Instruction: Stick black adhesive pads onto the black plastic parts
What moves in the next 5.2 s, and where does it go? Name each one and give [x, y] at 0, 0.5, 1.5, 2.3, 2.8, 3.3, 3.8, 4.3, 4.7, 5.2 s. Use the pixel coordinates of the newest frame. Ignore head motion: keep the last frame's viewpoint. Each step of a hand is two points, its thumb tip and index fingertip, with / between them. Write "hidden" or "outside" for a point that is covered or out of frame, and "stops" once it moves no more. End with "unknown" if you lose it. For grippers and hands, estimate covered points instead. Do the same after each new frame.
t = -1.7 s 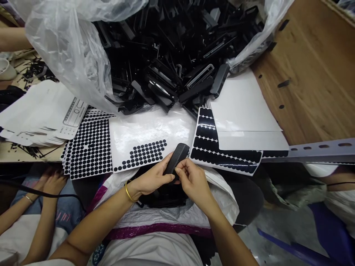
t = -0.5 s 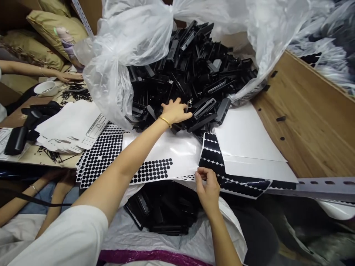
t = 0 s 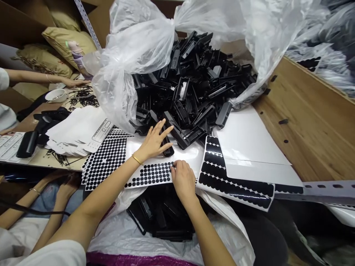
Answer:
black plastic part: hidden [164, 151] [179, 181] [180, 186] [180, 186] [185, 169] [218, 173] [224, 164] [190, 182] [185, 184]
left hand: [172, 143]/[173, 127] [167, 144]/[158, 136] [177, 176]/[178, 179] [178, 179]/[182, 178] [177, 179]/[180, 178] [184, 164]/[186, 169] [220, 166]/[213, 172] [223, 156]/[219, 163] [192, 182]/[194, 178] [187, 184]/[190, 178]
right hand: [173, 165]/[172, 165] [181, 172]/[182, 178] [191, 182]/[192, 188] [186, 185]/[185, 190] [186, 185]/[185, 189] [236, 205]/[235, 205] [225, 190]/[221, 193] [203, 193]/[201, 198] [206, 191]/[212, 186] [188, 191]/[194, 190]

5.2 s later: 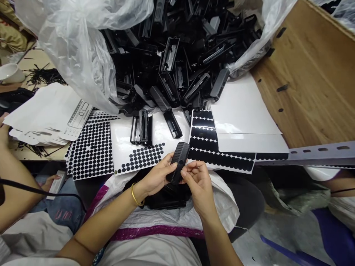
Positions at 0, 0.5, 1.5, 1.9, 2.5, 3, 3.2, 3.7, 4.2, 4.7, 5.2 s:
black plastic part: [172, 123] [172, 123] [172, 123] [173, 124] [171, 165] [172, 165] [177, 166] [207, 154] [204, 147] [178, 177] [171, 181]
left hand: [180, 162]/[184, 155] [179, 170]/[184, 153] [177, 172]/[183, 158] [177, 120]/[175, 122] [173, 153]/[175, 155] [175, 153]/[175, 156] [181, 151]/[182, 156] [209, 140]/[207, 148] [208, 132]/[204, 140] [184, 161]/[185, 159] [178, 164]/[180, 160]
right hand: [182, 168]/[188, 167] [182, 170]/[187, 170] [205, 161]/[205, 158] [163, 154]/[161, 152] [177, 162]/[177, 167] [178, 164]/[177, 169] [200, 168]/[199, 171] [219, 164]/[214, 164] [214, 166]/[207, 168] [194, 162]/[195, 168] [184, 163]/[185, 169]

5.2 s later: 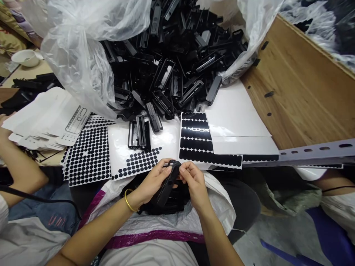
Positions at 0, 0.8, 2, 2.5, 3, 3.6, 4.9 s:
black plastic part: [142, 131] [142, 131] [142, 131] [147, 131] [154, 147] [164, 171] [197, 160]
left hand: [174, 167]/[176, 163] [173, 165]/[174, 163] [173, 172]/[169, 166] [153, 127]/[145, 124] unknown
right hand: [180, 166]/[181, 171] [177, 165]/[178, 170] [174, 166]/[175, 168] [166, 154]/[164, 153] [162, 150]/[161, 153] [170, 167]/[169, 172] [210, 170]/[206, 174]

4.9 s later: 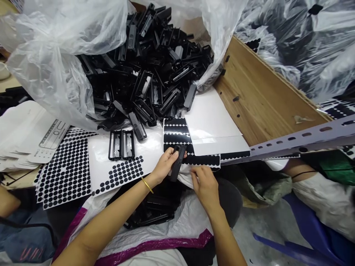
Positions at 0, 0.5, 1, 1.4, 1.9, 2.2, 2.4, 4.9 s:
black plastic part: [176, 163] [159, 186] [153, 189] [153, 189] [151, 190] hidden hidden hidden
black plastic part: [128, 145] [128, 145] [128, 145] [128, 145] [128, 145] [128, 145] [127, 138] [152, 169]
left hand: [181, 150]/[179, 155] [167, 169]/[167, 166] [163, 171]/[163, 169] [164, 175]/[162, 169] [161, 179]/[163, 171] [152, 176]/[156, 170] [134, 142]/[131, 140] [153, 168]/[157, 167]
right hand: [191, 171]/[188, 175] [174, 168]/[176, 173] [166, 170]/[168, 176] [165, 169]/[166, 175] [166, 171]/[166, 170] [167, 167]/[166, 164] [143, 163]/[140, 161] unknown

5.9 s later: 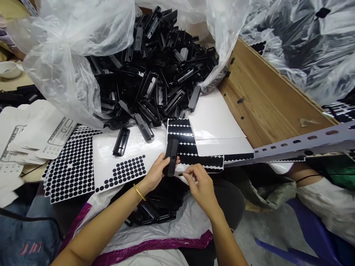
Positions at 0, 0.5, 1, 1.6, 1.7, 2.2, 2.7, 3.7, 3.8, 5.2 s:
black plastic part: [170, 157] [166, 166] [165, 167] [163, 166] [162, 168] hidden hidden hidden hidden hidden
black plastic part: [121, 141] [121, 141] [121, 141] [121, 141] [121, 141] [115, 137] [145, 164] [162, 167] [168, 167] [164, 168]
left hand: [172, 156]/[173, 156] [166, 170]/[169, 156] [165, 170]/[168, 155] [167, 176]/[166, 154] [166, 181]/[166, 159] [126, 139]/[124, 138] [147, 159]/[151, 162] [162, 162]/[165, 165] [168, 160]/[170, 164] [167, 165]/[170, 159]
right hand: [188, 171]/[188, 176] [169, 171]/[172, 177] [167, 171]/[170, 177] [167, 170]/[168, 172] [174, 168]/[175, 166] [145, 158]/[144, 157] [157, 163]/[158, 168] [209, 170]/[209, 170] [211, 171]/[209, 170] [169, 174]/[173, 178]

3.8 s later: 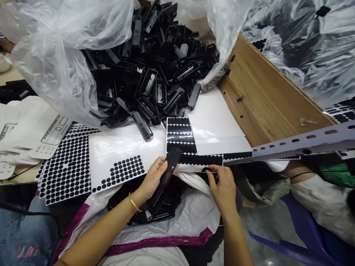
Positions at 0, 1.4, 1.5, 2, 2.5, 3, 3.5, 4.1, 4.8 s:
black plastic part: [169, 168] [165, 168] [165, 168] [164, 167] [163, 167] [164, 166] [161, 185] hidden hidden
black plastic part: [143, 126] [143, 126] [143, 126] [143, 126] [143, 126] [143, 126] [143, 126] [137, 126] [159, 170]
left hand: [167, 160]/[169, 163] [166, 165]/[169, 158] [166, 164]/[169, 158] [166, 164]/[170, 158] [165, 163]/[168, 156] [167, 179]/[171, 153] [156, 185]/[165, 166] [142, 130]/[138, 127] [160, 161]/[159, 169]
right hand: [210, 170]/[208, 168] [168, 173]/[172, 177] [169, 173]/[173, 177] [167, 173]/[171, 178] [166, 172]/[170, 177] [167, 170]/[170, 175] [187, 165]/[189, 165] [142, 168]/[141, 171] [164, 166]/[165, 172]

